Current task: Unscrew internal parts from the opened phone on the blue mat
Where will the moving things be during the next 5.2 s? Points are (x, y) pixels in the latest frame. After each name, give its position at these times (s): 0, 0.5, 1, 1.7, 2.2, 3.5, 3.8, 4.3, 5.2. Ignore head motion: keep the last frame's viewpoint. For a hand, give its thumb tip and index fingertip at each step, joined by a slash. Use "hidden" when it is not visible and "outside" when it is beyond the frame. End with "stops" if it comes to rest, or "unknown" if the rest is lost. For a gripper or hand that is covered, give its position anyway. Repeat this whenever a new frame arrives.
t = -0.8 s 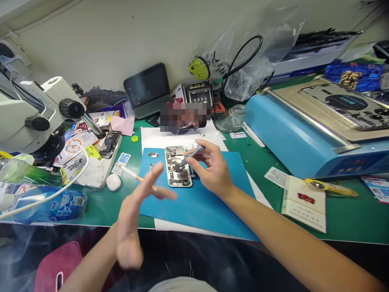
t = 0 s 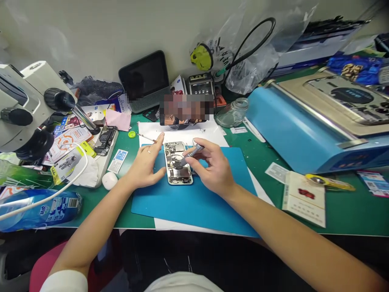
left hand: (166, 168)/(165, 134) (166, 168)/(164, 134) (168, 171)/(167, 135) (169, 170)/(168, 134) (170, 170)/(169, 134) (171, 171)/(168, 135) (171, 173)/(170, 136) stops
right hand: (186, 160)/(192, 141) (185, 160)/(190, 142) (185, 161)/(189, 143) (186, 160)/(186, 142) (184, 162)/(185, 144) (183, 163)/(184, 145) stops

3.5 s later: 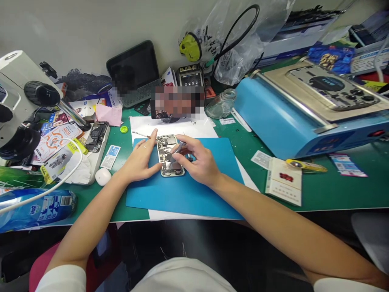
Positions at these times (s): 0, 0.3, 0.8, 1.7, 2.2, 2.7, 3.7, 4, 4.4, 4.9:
silver precision screwdriver: (175, 151) (176, 151) (175, 151) (175, 152) (172, 158) (171, 159) (170, 164) (168, 167) stops
left hand: (163, 165)/(158, 129) (163, 167)/(160, 130) (164, 168)/(161, 131) (163, 166)/(162, 132) (165, 170)/(164, 133) stops
right hand: (174, 156)/(173, 138) (174, 156)/(174, 138) (174, 156)/(173, 138) (173, 158)/(172, 140) (170, 165)/(169, 147) (169, 166)/(167, 150) (169, 170)/(164, 158) (169, 171)/(163, 161) (169, 169)/(163, 160) (172, 168)/(165, 160)

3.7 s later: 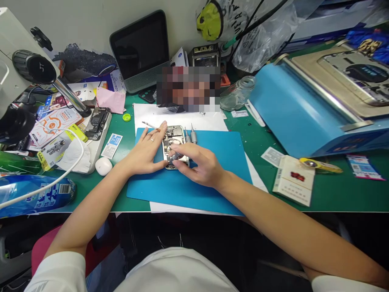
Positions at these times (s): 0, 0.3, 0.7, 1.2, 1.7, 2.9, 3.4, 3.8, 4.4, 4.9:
silver precision screwdriver: (176, 156) (174, 158) (174, 158) (174, 159) (173, 156) (172, 156) (171, 163) (213, 123) (200, 139) (199, 136)
lit slim cigarette: (150, 126) (150, 126) (150, 126) (150, 126) (150, 126) (151, 126) (151, 126) (149, 124) (137, 115) (132, 116)
left hand: (168, 162)/(169, 122) (168, 162)/(169, 122) (168, 162)/(170, 122) (168, 162)/(170, 123) (167, 162)/(169, 123) (168, 163)/(170, 123) (170, 162)/(171, 124) (166, 156)/(167, 121) (152, 141)/(155, 114) (140, 136)/(149, 120)
right hand: (174, 162)/(171, 149) (174, 163)/(170, 151) (175, 161)/(170, 151) (178, 160)/(172, 151) (176, 159)/(168, 150) (174, 159)/(166, 148) (174, 163)/(166, 156) (211, 124)/(206, 116) (207, 150)/(197, 152) (192, 158)/(186, 148)

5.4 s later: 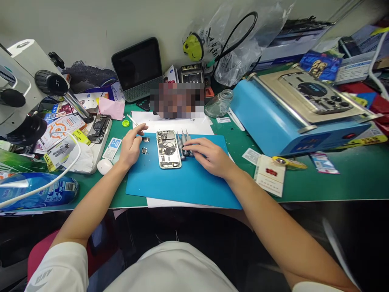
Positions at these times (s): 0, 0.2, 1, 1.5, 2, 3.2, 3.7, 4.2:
dark gray precision screwdriver: (179, 146) (179, 146) (197, 146) stops
lit slim cigarette: (132, 121) (133, 122) (134, 122) (139, 131) (104, 239) hidden (125, 252) (140, 118)
left hand: (140, 138)/(147, 125) (140, 138)/(147, 125) (142, 137)/(148, 126) (145, 145)/(151, 137) (114, 259)/(119, 248) (117, 266)/(119, 274) (136, 280)/(147, 260) (146, 141)/(150, 120)
right hand: (192, 152)/(181, 151) (190, 154)/(182, 152) (202, 145)/(197, 141) (194, 148)/(190, 138) (193, 150)/(190, 139) (193, 152)/(190, 139) (191, 151)/(191, 133) (192, 149)/(193, 131)

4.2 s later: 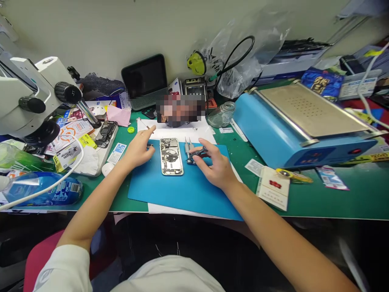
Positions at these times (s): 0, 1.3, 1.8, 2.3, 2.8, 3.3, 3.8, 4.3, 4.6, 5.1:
dark gray precision screwdriver: (198, 153) (164, 158) (170, 152) (182, 147) stops
lit slim cigarette: (145, 125) (144, 131) (143, 129) (152, 133) stops
left hand: (149, 147)/(155, 127) (148, 155)/(154, 133) (149, 155)/(158, 130) (162, 159)/(167, 132) (165, 158)/(170, 133) stops
right hand: (195, 157)/(195, 139) (158, 163)/(157, 152) (166, 157)/(167, 144) (176, 152)/(184, 139) (176, 152)/(182, 139) (177, 151)/(183, 139) (177, 151)/(185, 138) (177, 151)/(183, 138) (176, 151)/(183, 138) (177, 150)/(184, 133)

